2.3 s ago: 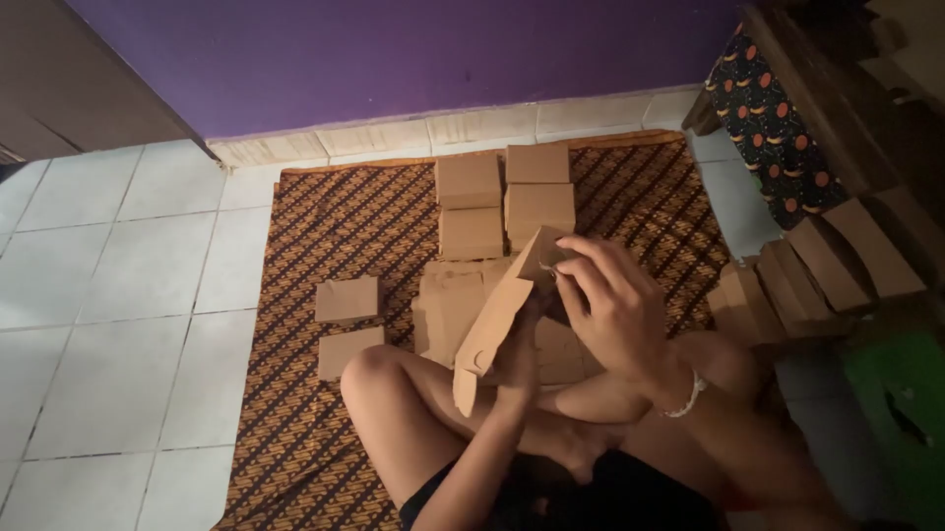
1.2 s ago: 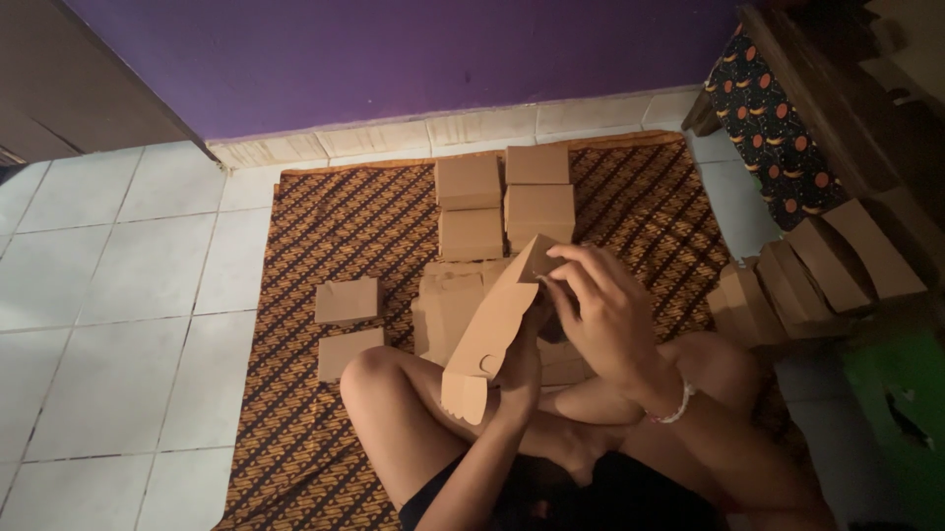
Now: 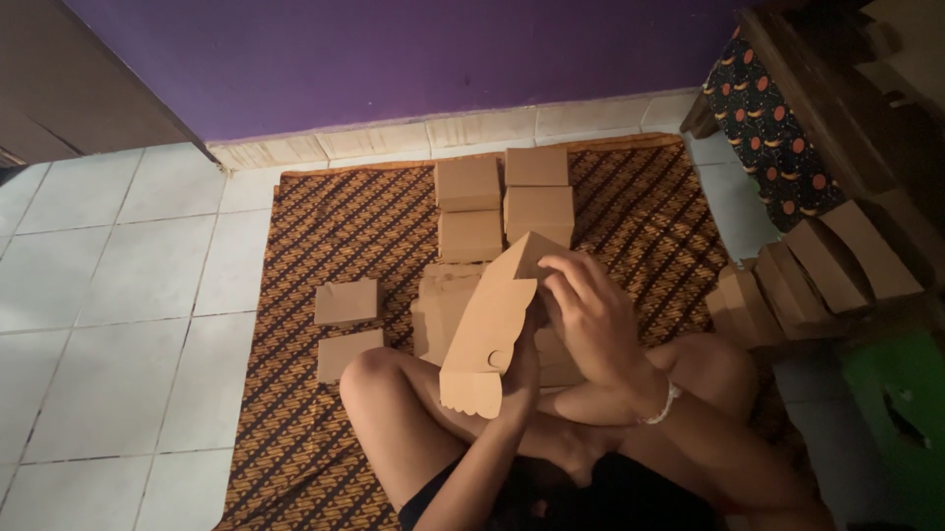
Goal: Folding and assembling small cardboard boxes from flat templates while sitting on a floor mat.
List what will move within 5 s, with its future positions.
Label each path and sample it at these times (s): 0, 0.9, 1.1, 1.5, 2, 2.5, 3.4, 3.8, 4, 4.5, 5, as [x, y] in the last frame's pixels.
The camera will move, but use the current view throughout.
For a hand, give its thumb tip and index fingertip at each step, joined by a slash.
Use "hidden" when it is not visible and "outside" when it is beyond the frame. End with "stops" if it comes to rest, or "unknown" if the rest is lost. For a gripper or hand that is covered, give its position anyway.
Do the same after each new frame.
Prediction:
brown cardboard box with scalloped lid: [496, 316] [496, 305] [494, 305] [512, 312] [525, 325] [525, 325] [517, 292] [515, 291] stops
left hand: [539, 304]/[537, 303] [541, 327]/[539, 327] [551, 333]/[546, 329] [566, 311]/[561, 306] [500, 282]/[508, 296] [509, 290]/[504, 305] [532, 293]/[530, 272] [533, 294]/[525, 276] [534, 298]/[525, 281] [537, 297]/[526, 281] [527, 294]/[519, 274]
right hand: [542, 283]/[548, 288] [516, 351]/[502, 337] [509, 365]/[508, 341] [560, 278]/[554, 276] [558, 280]/[550, 283] [560, 278]/[556, 279] [566, 260]/[571, 262] [553, 274]/[562, 273] [554, 275]/[560, 273] [548, 282]/[551, 278] [553, 282]/[553, 278]

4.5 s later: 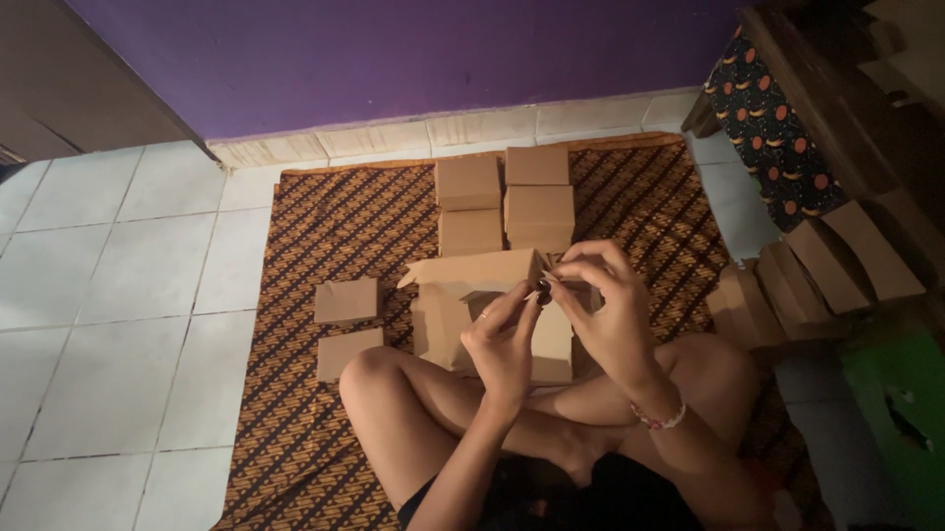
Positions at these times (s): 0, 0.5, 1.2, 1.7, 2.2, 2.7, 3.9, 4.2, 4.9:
brown cardboard box with scalloped lid: [511, 295] [511, 289] [505, 295] [501, 292] [534, 303] [538, 295] [503, 283] [503, 283] [501, 325]
left hand: [537, 298]/[527, 281] [527, 294]/[519, 274] [539, 304]/[535, 274] [544, 305]/[533, 268] [470, 295]/[510, 279] [459, 282]/[472, 277] [536, 314]/[535, 313] [544, 312]/[545, 309] [549, 315]/[547, 325]
right hand: [549, 283]/[551, 279] [553, 282]/[554, 279] [552, 277]/[558, 279] [547, 287]/[552, 276] [601, 253]/[604, 255] [614, 250]/[614, 250] [527, 307]/[537, 301] [542, 293]/[554, 298] [558, 272]/[555, 280]

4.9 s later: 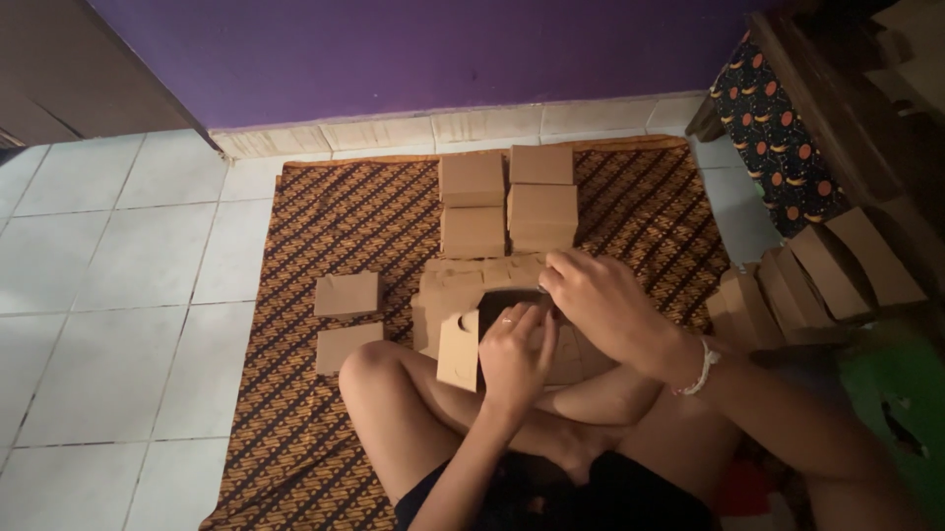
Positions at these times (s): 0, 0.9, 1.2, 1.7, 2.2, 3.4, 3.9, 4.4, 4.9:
left hand: [554, 313]/[551, 322] [538, 301]/[546, 300] [537, 303]/[547, 297] [538, 301]/[548, 295] [538, 301]/[548, 293] [541, 308]/[542, 300] [541, 302]/[535, 311] [541, 299]/[534, 313] [539, 303]/[542, 316]
right hand: [563, 270]/[559, 278] [543, 283]/[548, 275] [548, 273]/[555, 285] [550, 273]/[564, 284] [552, 273]/[559, 278] [571, 277]/[566, 280] [573, 291]/[551, 293] [554, 288]/[547, 277] [555, 284]/[551, 276]

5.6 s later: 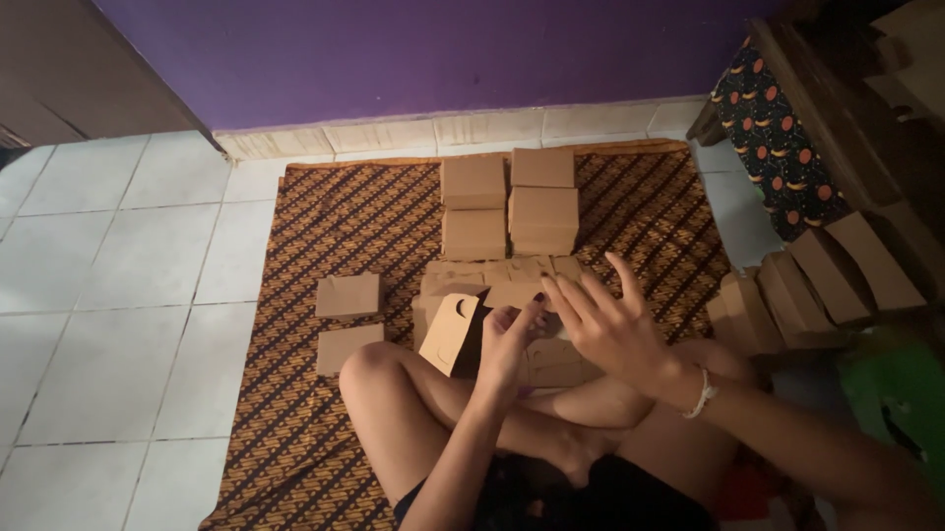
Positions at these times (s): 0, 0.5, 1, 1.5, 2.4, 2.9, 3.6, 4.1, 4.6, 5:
left hand: [542, 296]/[541, 317] [528, 301]/[548, 320] [454, 311]/[482, 326] [462, 295]/[481, 306] [467, 301]/[482, 308] [450, 290]/[462, 305] [475, 290]/[490, 324] [508, 304]/[508, 310] [551, 327]/[539, 332] [522, 318]/[529, 321]
right hand: [557, 293]/[552, 283] [555, 290]/[556, 280] [555, 289]/[564, 279] [558, 302]/[547, 270] [539, 276]/[507, 253] [533, 288]/[501, 281] [521, 305]/[523, 281] [523, 287]/[523, 288] [532, 294]/[541, 299] [539, 288]/[546, 296]

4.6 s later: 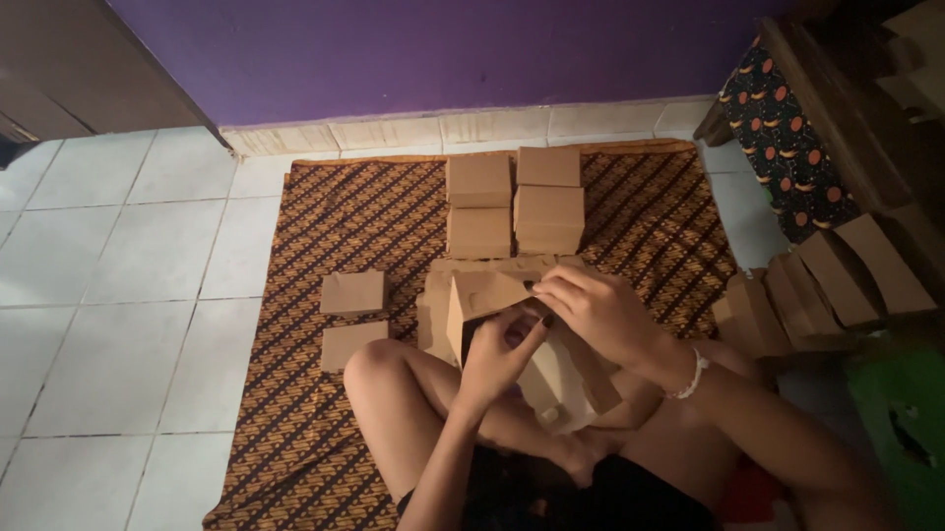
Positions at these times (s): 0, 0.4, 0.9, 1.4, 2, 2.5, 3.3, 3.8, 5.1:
brown cardboard box with scalloped lid: [517, 324] [519, 313] [519, 310] [520, 309] [522, 307] [522, 306] [512, 298] [501, 296] [501, 294]
left hand: [555, 326]/[543, 331] [526, 317]/[533, 320] [520, 310]/[523, 303] [518, 311]/[524, 301] [520, 306]/[531, 309] [523, 304]/[530, 309] [527, 307]/[518, 289] [516, 292]/[514, 283] [500, 287]/[508, 276]
right hand: [536, 293]/[546, 298] [544, 286]/[551, 294] [548, 286]/[553, 289] [548, 287]/[552, 290] [544, 288]/[552, 293] [540, 290]/[550, 293] [547, 279]/[539, 280] [547, 277]/[530, 279] [570, 286]/[546, 249]

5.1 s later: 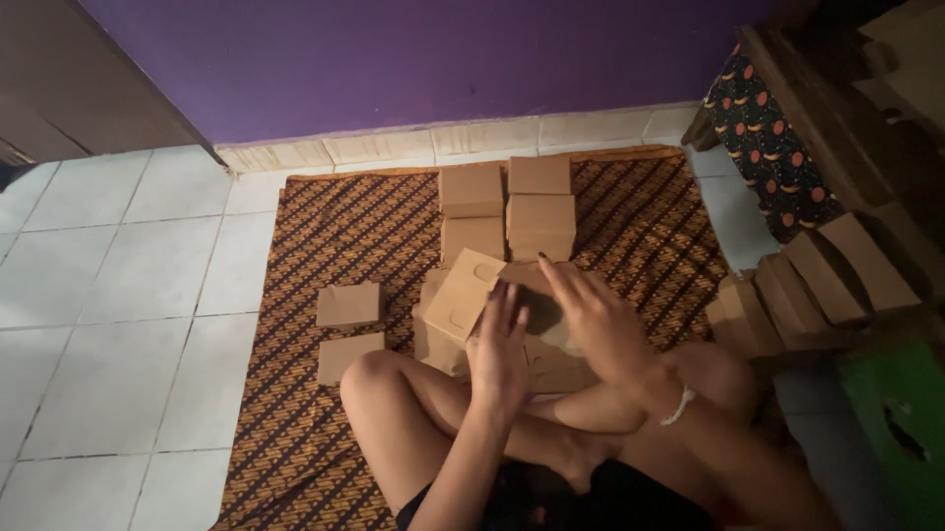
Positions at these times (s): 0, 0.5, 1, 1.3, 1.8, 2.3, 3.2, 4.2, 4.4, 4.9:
brown cardboard box with scalloped lid: [495, 302] [533, 299] [528, 324] [538, 325] [540, 316] [540, 310] [531, 297] [520, 300] stops
left hand: [493, 295]/[501, 284] [407, 328]/[401, 281] [452, 343]/[453, 325] [486, 353]/[474, 314] [541, 351]/[497, 282] [541, 355]/[502, 283] [542, 350]/[495, 281] [536, 339]/[478, 282] stops
right hand: [563, 293]/[537, 258] [608, 264]/[580, 239] [614, 265]/[594, 249] [604, 262]/[584, 248] [588, 274]/[571, 250] [590, 289]/[569, 252] [578, 304]/[556, 240] [566, 278]/[559, 263] [569, 273]/[564, 262] [557, 281]/[549, 274]

